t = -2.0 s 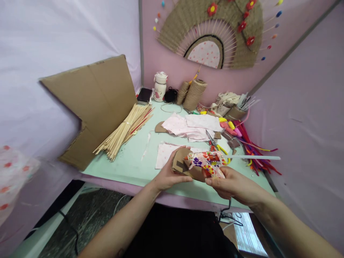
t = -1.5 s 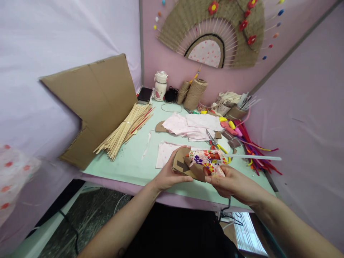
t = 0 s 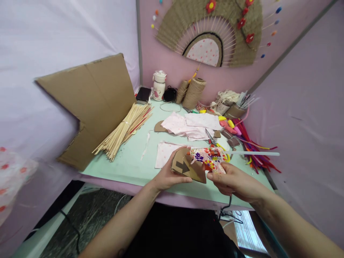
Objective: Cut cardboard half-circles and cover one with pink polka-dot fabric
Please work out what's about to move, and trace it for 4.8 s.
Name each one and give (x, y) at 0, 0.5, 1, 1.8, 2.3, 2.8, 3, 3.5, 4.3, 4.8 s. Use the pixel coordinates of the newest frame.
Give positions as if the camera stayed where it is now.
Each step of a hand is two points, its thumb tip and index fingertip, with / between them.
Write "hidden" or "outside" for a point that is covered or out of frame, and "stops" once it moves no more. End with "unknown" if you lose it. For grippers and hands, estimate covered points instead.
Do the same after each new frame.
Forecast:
cardboard half-circle with arrow: (187, 163) (187, 163) (187, 163) (186, 161) (184, 158) (183, 157) (181, 156) (183, 157) stops
floral hot glue gun: (210, 157) (212, 157) (219, 159) (223, 163) (223, 166) (225, 168) (223, 169) (222, 165) (205, 167) (213, 165)
left hand: (193, 183)/(187, 147) (193, 183)/(187, 146) (192, 182)/(186, 146) (192, 179)/(183, 143) (190, 175)/(179, 142) (188, 171)/(177, 141) (187, 169)/(175, 141) (192, 173)/(177, 141) (196, 178)/(183, 145) (194, 177)/(181, 144)
right hand: (206, 174)/(215, 177) (206, 172)/(218, 177) (214, 174)/(227, 181) (217, 179)/(229, 185) (220, 181)/(234, 189) (220, 183)/(231, 190) (218, 184)/(228, 189) (216, 182)/(229, 189) (200, 185)/(208, 186) (210, 182)/(220, 186)

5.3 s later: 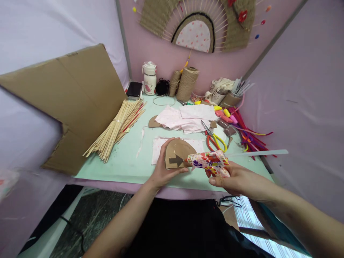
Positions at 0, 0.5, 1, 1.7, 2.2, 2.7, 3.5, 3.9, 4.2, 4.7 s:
cardboard half-circle with arrow: (179, 153) (179, 153) (179, 152) (173, 149) (162, 139) (170, 134) (185, 152) (185, 151) stops
floral hot glue gun: (210, 161) (212, 162) (221, 154) (244, 155) (246, 156) stops
left hand: (189, 171)/(173, 139) (189, 170)/(174, 138) (187, 165)/(171, 137) (185, 159)/(171, 136) (176, 147)/(162, 125) (181, 146)/(174, 119) (186, 161)/(190, 141) (186, 160)/(188, 140) (185, 160)/(188, 139) (184, 161)/(185, 139)
right hand: (206, 180)/(216, 180) (209, 179)/(214, 179) (216, 166)/(215, 165) (246, 163)/(247, 158) (246, 163)/(252, 156) (246, 164)/(251, 156) (208, 162)/(201, 158) stops

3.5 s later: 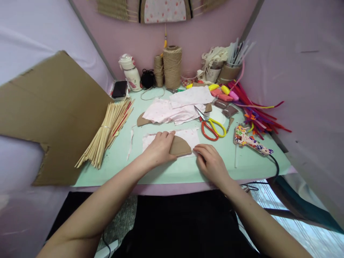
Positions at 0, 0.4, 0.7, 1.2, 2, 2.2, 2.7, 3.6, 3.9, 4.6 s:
cardboard half-circle with arrow: (176, 146) (176, 145) (175, 144) (175, 145) (168, 145) (166, 145) (165, 145) (172, 146) stops
left hand: (175, 157)/(177, 134) (175, 156)/(175, 133) (174, 155)/(175, 132) (174, 156)/(173, 132) (158, 148)/(165, 145) (159, 150)/(165, 144) (157, 146)/(159, 138) (168, 150)/(171, 136) (169, 148)/(171, 134) (180, 157)/(173, 135)
right hand: (199, 154)/(192, 150) (199, 154)/(192, 151) (199, 154)/(192, 151) (198, 154)/(192, 151) (180, 147)/(172, 146) (173, 154)/(166, 148) (174, 154)/(167, 148) (177, 147)/(167, 139) (177, 146)/(168, 137) (174, 148)/(165, 142)

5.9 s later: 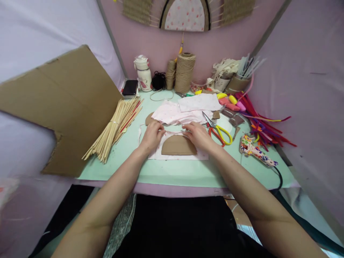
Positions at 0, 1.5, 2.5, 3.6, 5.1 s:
cardboard half-circle with arrow: (178, 146) (176, 135) (167, 124) (158, 120) (151, 94)
pink polka-dot fabric piece: (177, 143) (175, 125) (172, 132) (166, 127) (164, 99)
red and yellow scissors: (216, 131) (216, 131) (216, 131) (213, 130) (188, 165)
left hand: (163, 130)/(163, 131) (178, 136)/(177, 125) (166, 122)/(163, 113) (157, 122)/(158, 111) (157, 103)/(149, 76)
right hand: (184, 132)/(181, 129) (186, 116)/(187, 122) (180, 130)/(179, 126) (218, 135)/(222, 136) (205, 183)/(177, 163)

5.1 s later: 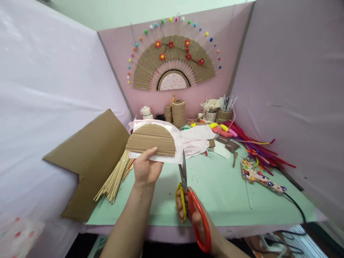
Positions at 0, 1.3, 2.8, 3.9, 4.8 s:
cardboard half-circle with arrow: (152, 140) (148, 147) (151, 152) (153, 154) (156, 157)
pink polka-dot fabric piece: (161, 143) (157, 149) (160, 155) (161, 158) (165, 160)
red and yellow scissors: (188, 197) (186, 198) (189, 201) (190, 202) (193, 202)
left hand: (156, 147)/(150, 129) (153, 153)/(146, 137) (154, 160)/(148, 143) (155, 161)/(150, 144) (157, 164)/(153, 146)
right hand: (199, 213)/(178, 196) (187, 207)/(184, 206) (190, 208)/(184, 209) (193, 206)/(186, 210) (196, 207)/(189, 211)

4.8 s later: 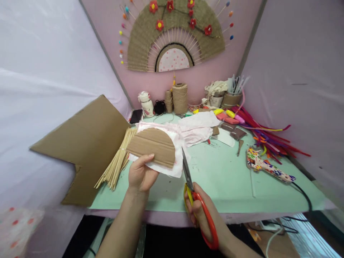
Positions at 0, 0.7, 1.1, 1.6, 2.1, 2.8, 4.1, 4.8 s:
cardboard half-circle with arrow: (153, 146) (156, 148) (155, 147) (158, 152) (158, 153) (157, 156) (165, 166) (165, 170)
pink polka-dot fabric piece: (162, 149) (165, 152) (164, 150) (166, 155) (166, 155) (165, 157) (171, 161) (171, 164)
red and yellow scissors: (192, 193) (194, 192) (195, 193) (197, 193) (198, 192) (201, 198) (209, 200) (210, 202)
left hand: (154, 154)/(150, 135) (156, 156)/(153, 136) (155, 156)/(153, 135) (156, 160)/(156, 137) (157, 160)/(156, 139) (156, 165)/(158, 139) (161, 174)/(163, 144) (160, 181)/(167, 151)
right hand: (196, 200)/(188, 201) (197, 197)/(189, 199) (195, 197)/(193, 201) (204, 205)/(191, 199) (201, 203)/(195, 200) (211, 218)/(196, 202) (219, 223)/(210, 208) (210, 223)/(211, 211)

